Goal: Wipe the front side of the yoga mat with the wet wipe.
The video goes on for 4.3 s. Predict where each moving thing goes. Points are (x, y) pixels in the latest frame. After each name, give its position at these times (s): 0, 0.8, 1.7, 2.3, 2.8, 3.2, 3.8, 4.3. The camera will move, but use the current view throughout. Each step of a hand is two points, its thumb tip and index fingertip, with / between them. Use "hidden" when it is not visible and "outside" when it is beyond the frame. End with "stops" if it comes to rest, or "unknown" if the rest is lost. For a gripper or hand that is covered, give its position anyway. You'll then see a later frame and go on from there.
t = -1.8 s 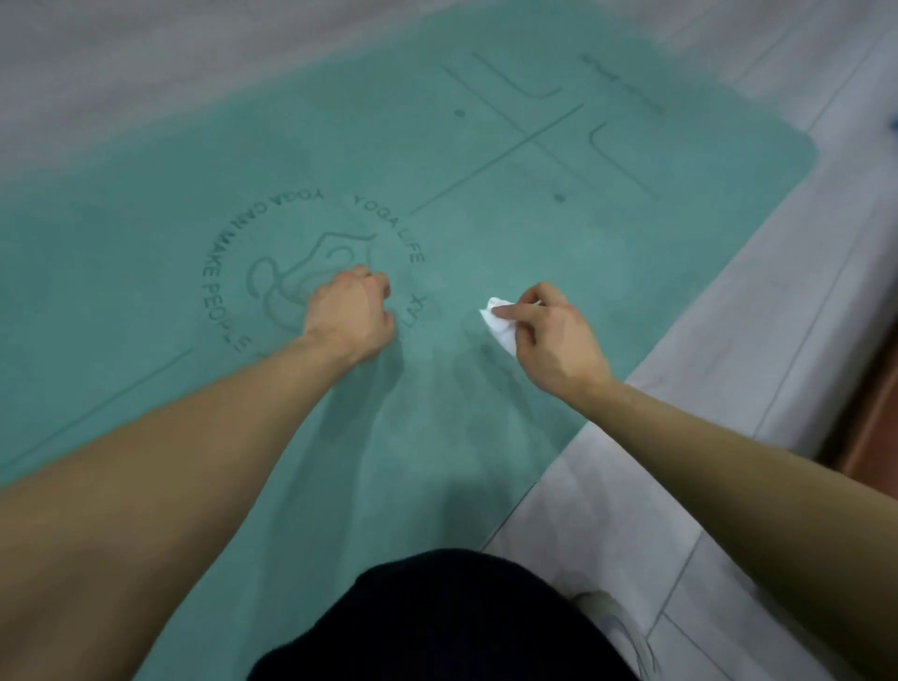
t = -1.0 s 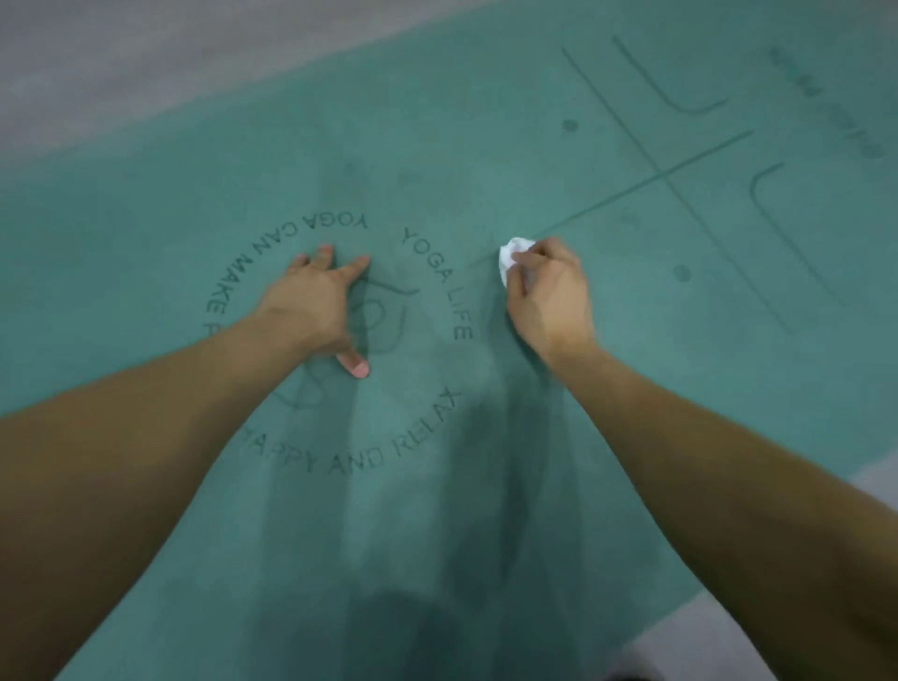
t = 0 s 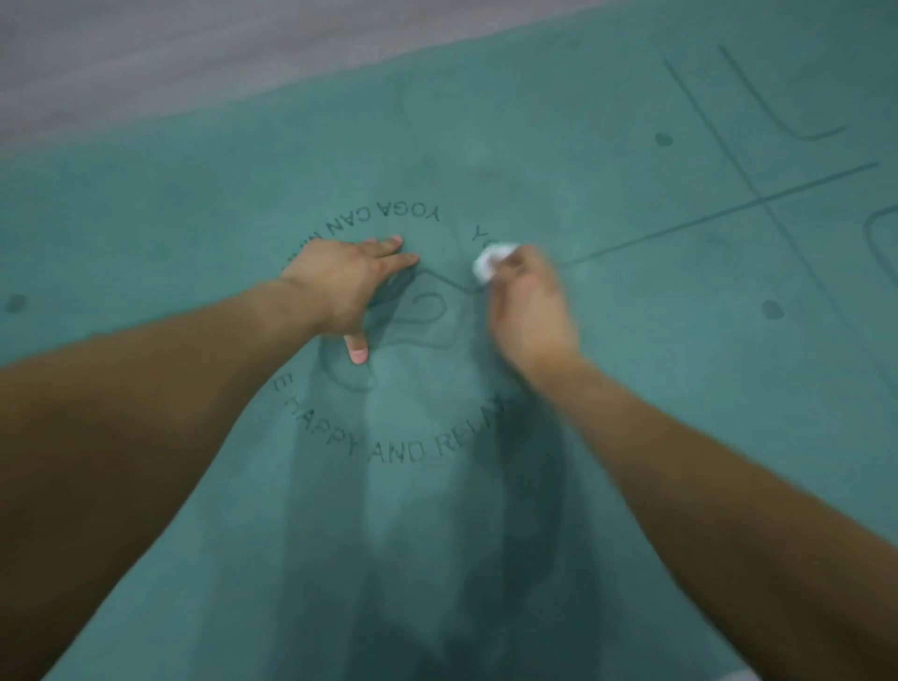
white wet wipe: (494, 263) (596, 251) (430, 443) (551, 431) (497, 497) (648, 444) (518, 506) (699, 499)
left hand: (369, 371)/(423, 244) (360, 371)/(415, 250) (445, 439)/(410, 311) (449, 458)/(407, 325) (445, 454)/(417, 375) (443, 482)/(433, 402) (460, 526)/(474, 447) (483, 472)/(501, 404)
right hand: (502, 293)/(490, 278) (604, 279)/(598, 267) (461, 478)/(425, 446) (564, 460)/(540, 416) (525, 521)/(497, 489) (612, 481)/(646, 430) (473, 569)/(506, 488) (684, 531)/(707, 471)

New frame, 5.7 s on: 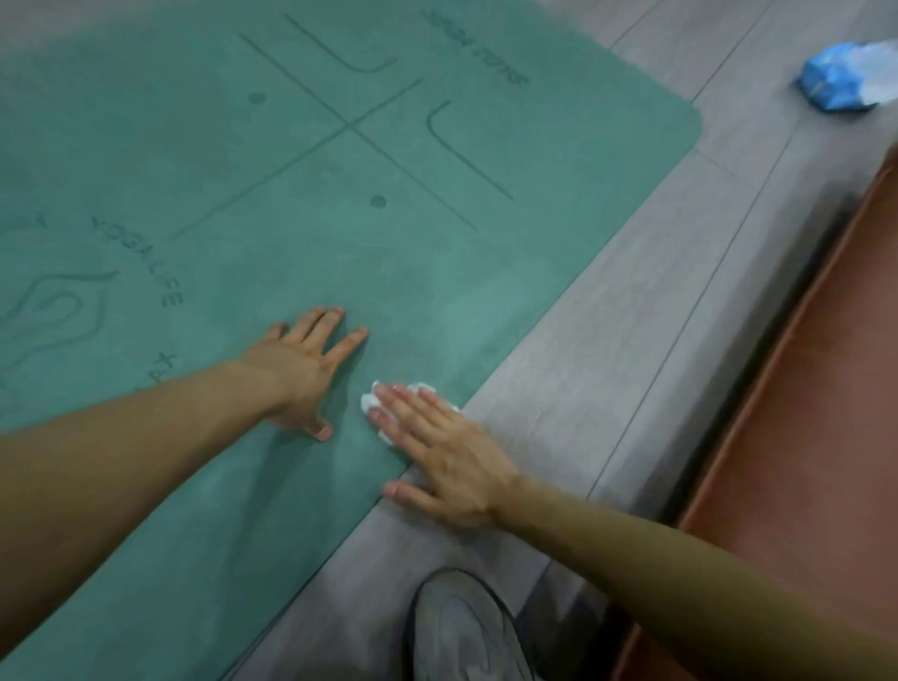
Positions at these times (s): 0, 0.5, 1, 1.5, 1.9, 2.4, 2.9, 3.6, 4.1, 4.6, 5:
white wet wipe: (397, 407) (393, 384) (364, 334) (354, 284) (398, 215) (328, 212) (259, 230) (366, 136) (333, 137) (270, 176) (348, 148)
left hand: (340, 437)/(365, 317) (330, 410)/(364, 311) (305, 378)/(325, 269) (296, 358)/(300, 242) (273, 324)/(243, 217) (251, 299)/(213, 197) (254, 305)/(203, 188) (253, 303)/(206, 188) (254, 303)/(204, 187) (252, 299)/(179, 183) (254, 305)/(184, 198)
right hand: (387, 477)/(381, 397) (376, 457)/(372, 380) (343, 405)/(340, 336) (335, 338)/(340, 272) (369, 241)/(400, 195) (309, 250)/(324, 194) (253, 287)/(248, 223) (343, 153)/(373, 120) (293, 167)/(328, 128) (248, 216)/(258, 167) (319, 175)/(340, 135)

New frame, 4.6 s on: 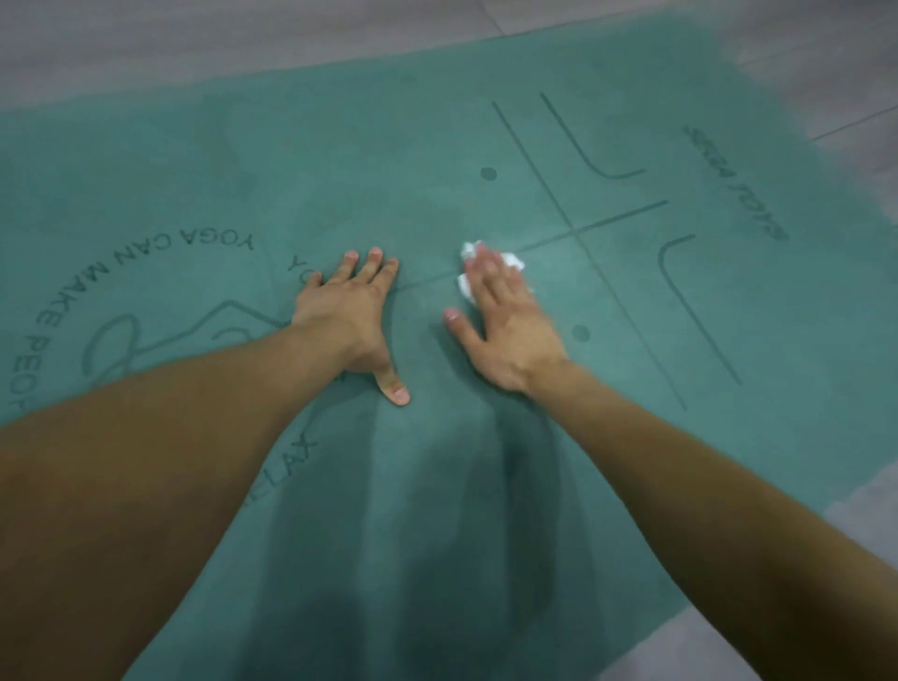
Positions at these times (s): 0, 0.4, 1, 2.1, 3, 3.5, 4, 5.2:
white wet wipe: (484, 270) (575, 262) (436, 400) (454, 639) (543, 340) (395, 507) (465, 466) hidden
left hand: (417, 403)/(391, 245) (417, 410)/(388, 259) (403, 418)/(388, 386) (425, 609)/(389, 422) (192, 552)/(168, 551) (111, 613)/(87, 577) (196, 599)/(185, 575) unknown
right hand: (447, 306)/(473, 252) (533, 283)/(567, 240) (406, 475)/(418, 388) outside/(432, 639) (468, 365)/(527, 329) (427, 541)/(396, 509) (504, 507)/(462, 431) unknown

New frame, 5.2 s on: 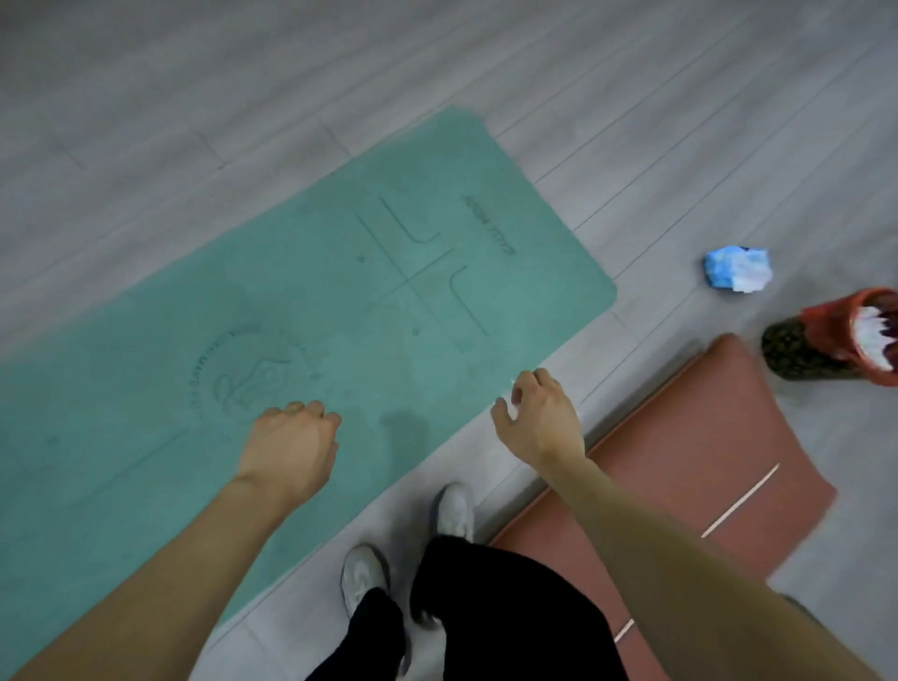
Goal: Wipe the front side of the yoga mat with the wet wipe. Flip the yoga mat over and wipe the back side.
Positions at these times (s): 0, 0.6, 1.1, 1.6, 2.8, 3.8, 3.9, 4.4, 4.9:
green yoga mat: (257, 382) (257, 382) (505, 229) (437, 261) (21, 550) outside outside (46, 570) (85, 586)
white wet wipe: hidden hidden (609, 295) (558, 321) (215, 632) outside outside (133, 659) (139, 666)
left hand: (338, 437)/(331, 430) (550, 304)/(545, 303) (586, 265)/(591, 261) (519, 283)/(510, 256) outside outside outside outside outside
right hand: (505, 404)/(518, 404) (608, 298)/(613, 308) (609, 293)/(606, 292) (553, 332)/(545, 319) (217, 665)/(212, 632) outside outside (124, 679)/(112, 655) outside/(130, 659)

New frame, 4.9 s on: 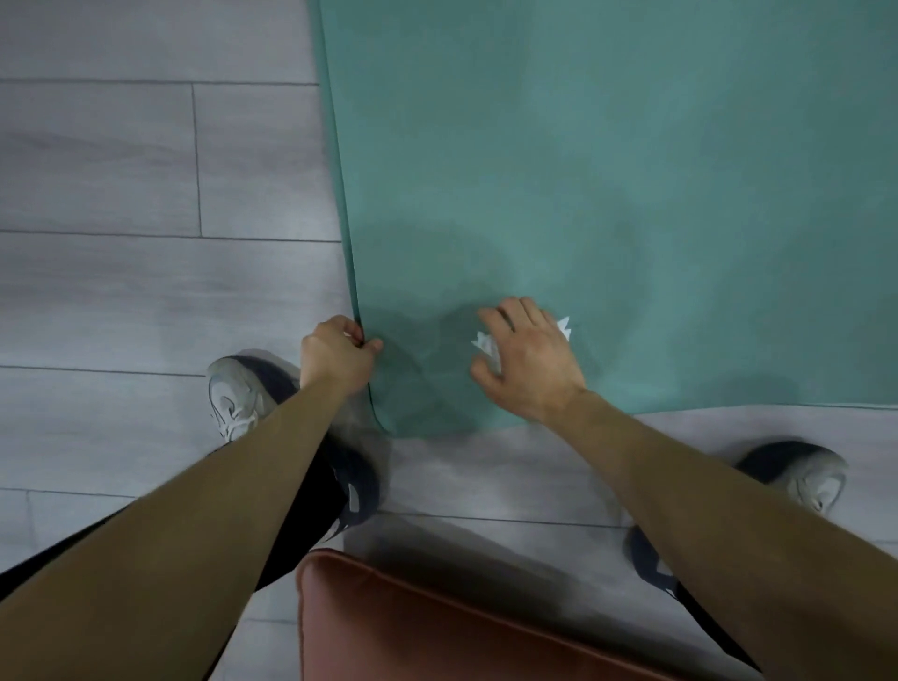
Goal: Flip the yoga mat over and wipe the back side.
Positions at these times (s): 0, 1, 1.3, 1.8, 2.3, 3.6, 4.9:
green yoga mat: (638, 161) (719, 172) (721, 179) (698, 171) (683, 182) stops
white wet wipe: (508, 344) (536, 431) (543, 429) (538, 428) (521, 455) (522, 449) (526, 462)
left hand: (377, 341)/(363, 344) (440, 412)/(438, 405) (457, 434)/(448, 428) (453, 436)/(425, 416) (487, 441)/(478, 436) (488, 433)/(495, 422) (525, 484)/(517, 449)
right hand: (486, 354)/(493, 324) (567, 442)/(557, 411) (566, 437)/(562, 425) (555, 439)/(549, 424) (544, 462)/(542, 436) (550, 454)/(567, 452) (572, 452)/(551, 452)

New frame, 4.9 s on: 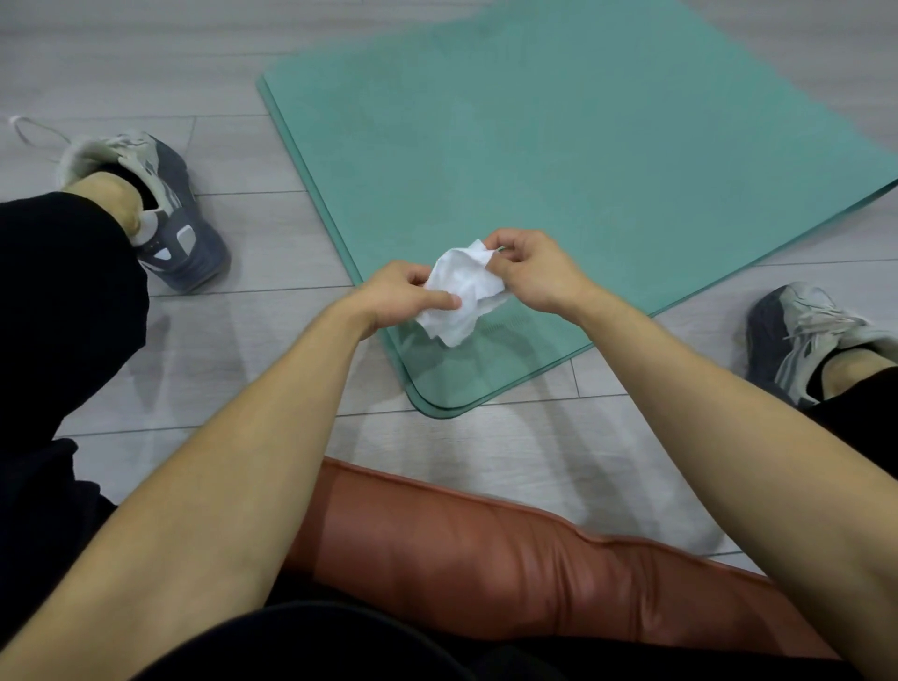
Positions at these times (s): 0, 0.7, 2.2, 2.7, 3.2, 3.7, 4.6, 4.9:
white wet wipe: (460, 291) (452, 295) (493, 241) (453, 262) (395, 257) (369, 259) (534, 243) (436, 377)
left hand: (462, 304)/(452, 294) (427, 293)/(411, 277) (383, 324)/(406, 235) (382, 320)/(393, 228) (378, 293)/(388, 232) (366, 281)/(368, 231) (408, 326)/(373, 333) (398, 329)/(372, 326)
right hand: (497, 261)/(479, 265) (481, 278)/(482, 276) (501, 252)/(494, 252) (449, 264)/(454, 260) (390, 252)/(394, 254) (373, 254)/(371, 254) (543, 244)/(532, 240) (448, 378)/(430, 380)

